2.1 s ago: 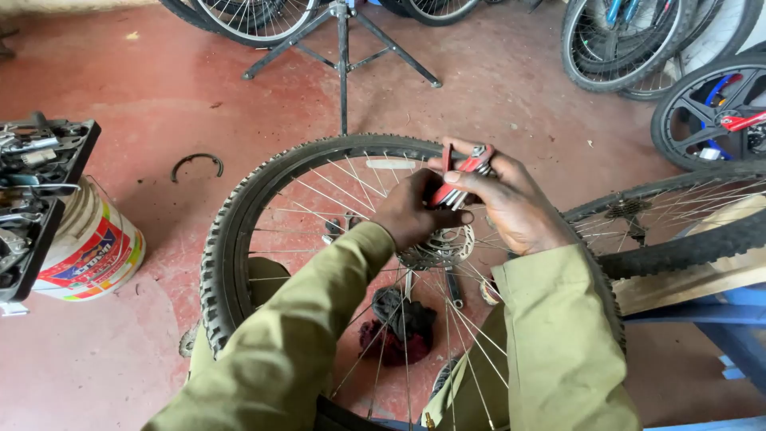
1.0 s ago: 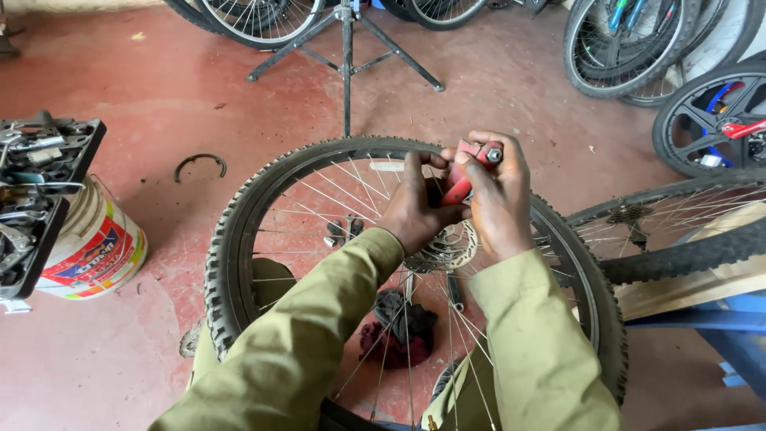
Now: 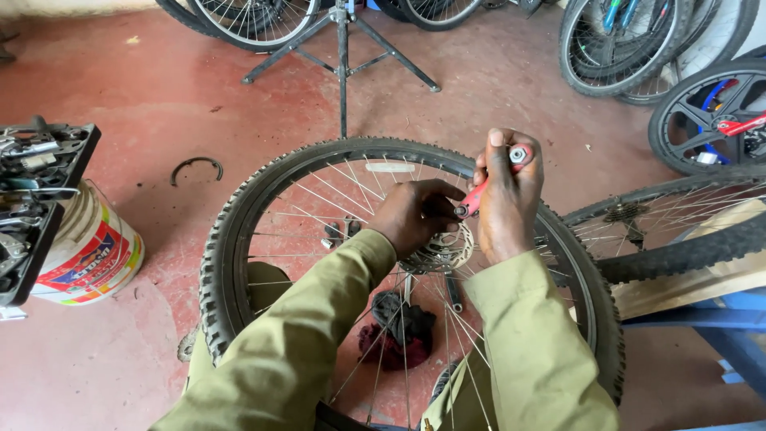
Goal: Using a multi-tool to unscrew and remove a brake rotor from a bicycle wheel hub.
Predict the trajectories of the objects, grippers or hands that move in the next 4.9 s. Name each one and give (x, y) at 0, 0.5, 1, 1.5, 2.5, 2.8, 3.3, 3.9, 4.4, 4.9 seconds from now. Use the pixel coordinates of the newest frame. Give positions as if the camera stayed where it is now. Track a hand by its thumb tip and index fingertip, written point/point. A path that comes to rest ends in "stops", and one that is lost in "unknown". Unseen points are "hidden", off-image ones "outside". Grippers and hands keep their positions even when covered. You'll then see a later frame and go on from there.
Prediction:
red folding multi-tool: (488, 182) (475, 184) (470, 184) (470, 181) (466, 171) (449, 175) (426, 155) (336, 144) (338, 152) (339, 158)
left hand: (458, 230)/(464, 204) (451, 224)/(449, 211) (448, 223)/(445, 208) (446, 223)/(444, 207) (466, 206)/(452, 197) (470, 201)/(455, 206) (455, 164)/(461, 191) (353, 139)/(363, 155) (356, 148)/(362, 163) (360, 156)/(365, 171)
right hand: (495, 133)/(496, 140) (475, 143)/(482, 140) (469, 147)/(478, 143) (467, 150)/(481, 143) (438, 149)/(442, 154) (467, 145)/(438, 139) (438, 240)/(447, 233) (436, 240)/(441, 232) (438, 244)/(444, 228) (438, 239)/(436, 233)

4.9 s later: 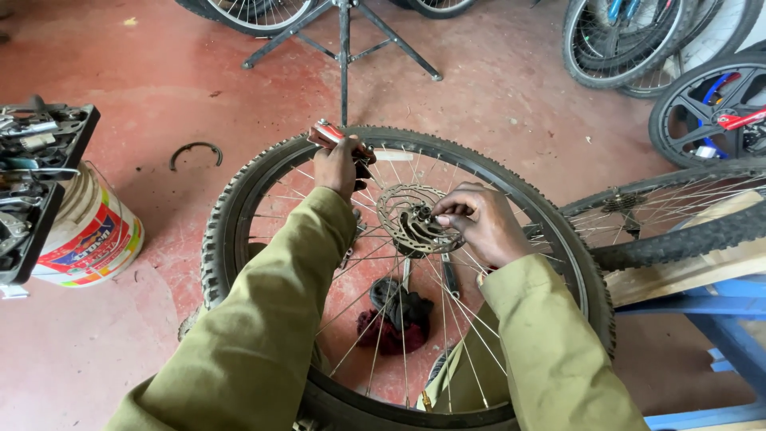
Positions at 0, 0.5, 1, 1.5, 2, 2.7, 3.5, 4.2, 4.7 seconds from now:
red folding multi-tool: (339, 141) (341, 142) (340, 144) (343, 146) (343, 147) (345, 147) (347, 146) (350, 147) (353, 149)
left hand: (359, 139)/(364, 155) (361, 144)/(367, 157) (361, 147)/(368, 161) (362, 150)/(365, 163) (364, 151)/(369, 165) (366, 152)/(370, 167) (369, 153)/(373, 168) (370, 155)/(374, 170) (374, 157)/(379, 173)
right hand: (435, 223)/(434, 216) (436, 221)/(436, 214) (435, 221)/(437, 213) (436, 220)/(436, 211) (438, 218)/(435, 211) (437, 219)/(438, 211) (466, 191)/(455, 184) (433, 212)/(432, 203) (432, 215)/(436, 205)

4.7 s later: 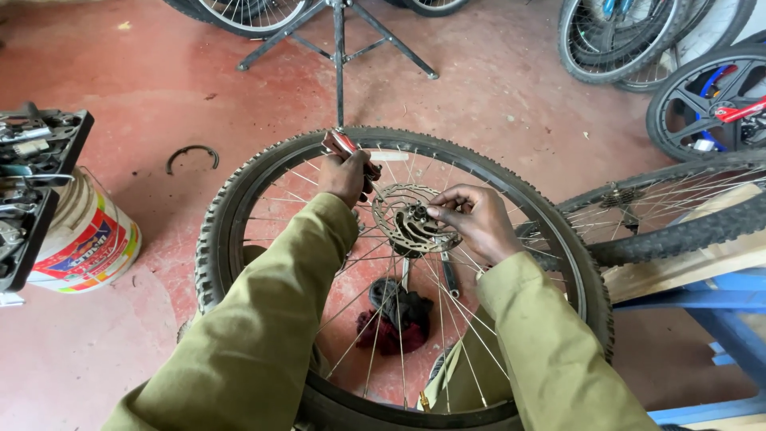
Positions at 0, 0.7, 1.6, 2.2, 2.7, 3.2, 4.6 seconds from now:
red folding multi-tool: (348, 150) (347, 148) (346, 146) (348, 148) (349, 146) (345, 143) (383, 147)
left hand: (370, 157)/(375, 173) (369, 157)/(375, 173) (368, 156)/(376, 172) (369, 156)/(375, 172) (369, 153)/(377, 168) (369, 147)/(375, 163) (399, 152)/(410, 155)
right hand: (428, 215)/(433, 205) (423, 216)/(424, 208) (409, 221)/(420, 215) (412, 219)/(408, 214) (410, 218)/(404, 208) (409, 218)/(404, 207) (458, 163)/(451, 181)

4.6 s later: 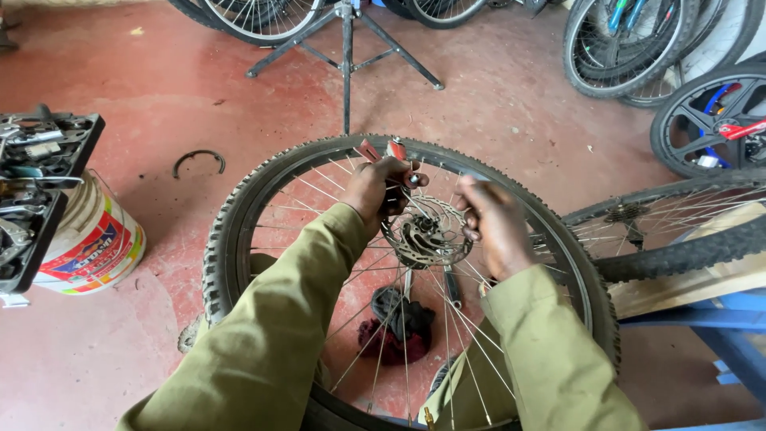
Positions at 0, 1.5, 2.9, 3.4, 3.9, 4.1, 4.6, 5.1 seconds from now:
red folding multi-tool: (391, 159) (414, 153) (465, 166) (462, 173) (463, 177) (456, 175) (466, 186) (482, 186)
left hand: (408, 164)/(418, 167) (439, 173)/(439, 149) (468, 201)/(457, 151) (456, 205)/(461, 183) (474, 218)/(443, 172) (460, 211)/(450, 202) (458, 220)/(474, 203) (478, 214)/(460, 202)
right hand: (467, 177)/(459, 194) (426, 221)/(427, 217) (467, 172)/(473, 160) (456, 175)/(453, 160) (463, 175)/(466, 160) (438, 177)/(457, 134) (430, 195)/(444, 160) (455, 175)/(475, 176)

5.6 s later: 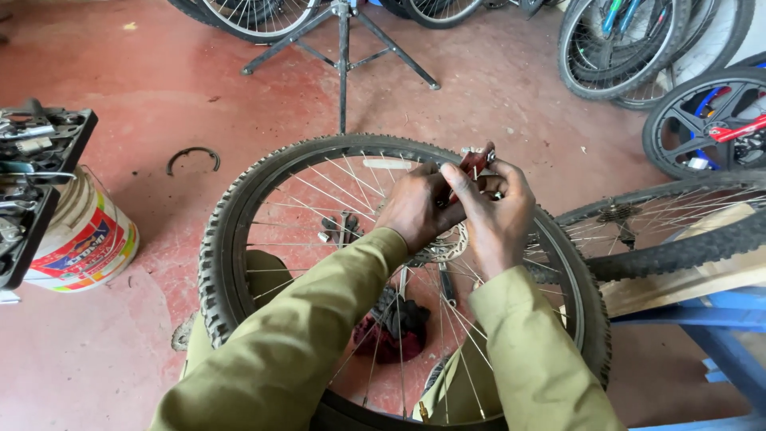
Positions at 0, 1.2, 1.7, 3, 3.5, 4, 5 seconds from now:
red folding multi-tool: (472, 170) (434, 164) (456, 168) (364, 126) (360, 140) (362, 141) (370, 146)
left hand: (471, 206)/(446, 201) (457, 187)/(436, 167) (451, 203)/(457, 187) (381, 126)/(381, 126) (386, 146)/(381, 147) (390, 148)/(374, 152) (397, 162)/(380, 157)
right hand: (447, 164)/(480, 167) (439, 162)/(436, 157) (477, 172)/(472, 197) (420, 235)/(426, 223) (422, 234)/(429, 220) (426, 233)/(423, 224) (423, 233)/(433, 226)

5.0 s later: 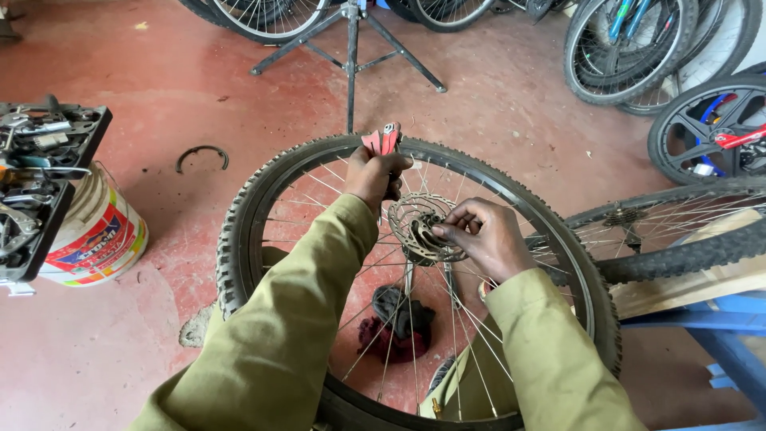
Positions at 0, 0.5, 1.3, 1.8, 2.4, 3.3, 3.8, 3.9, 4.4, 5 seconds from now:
right hand: (434, 232)/(444, 226) (433, 233)/(442, 222) (487, 166)/(468, 173) (419, 212)/(428, 207) (420, 220)/(416, 205) (427, 222)/(428, 214) (426, 218)/(429, 212) (424, 217)/(426, 210) (428, 219)/(422, 211) (425, 217)/(420, 203)

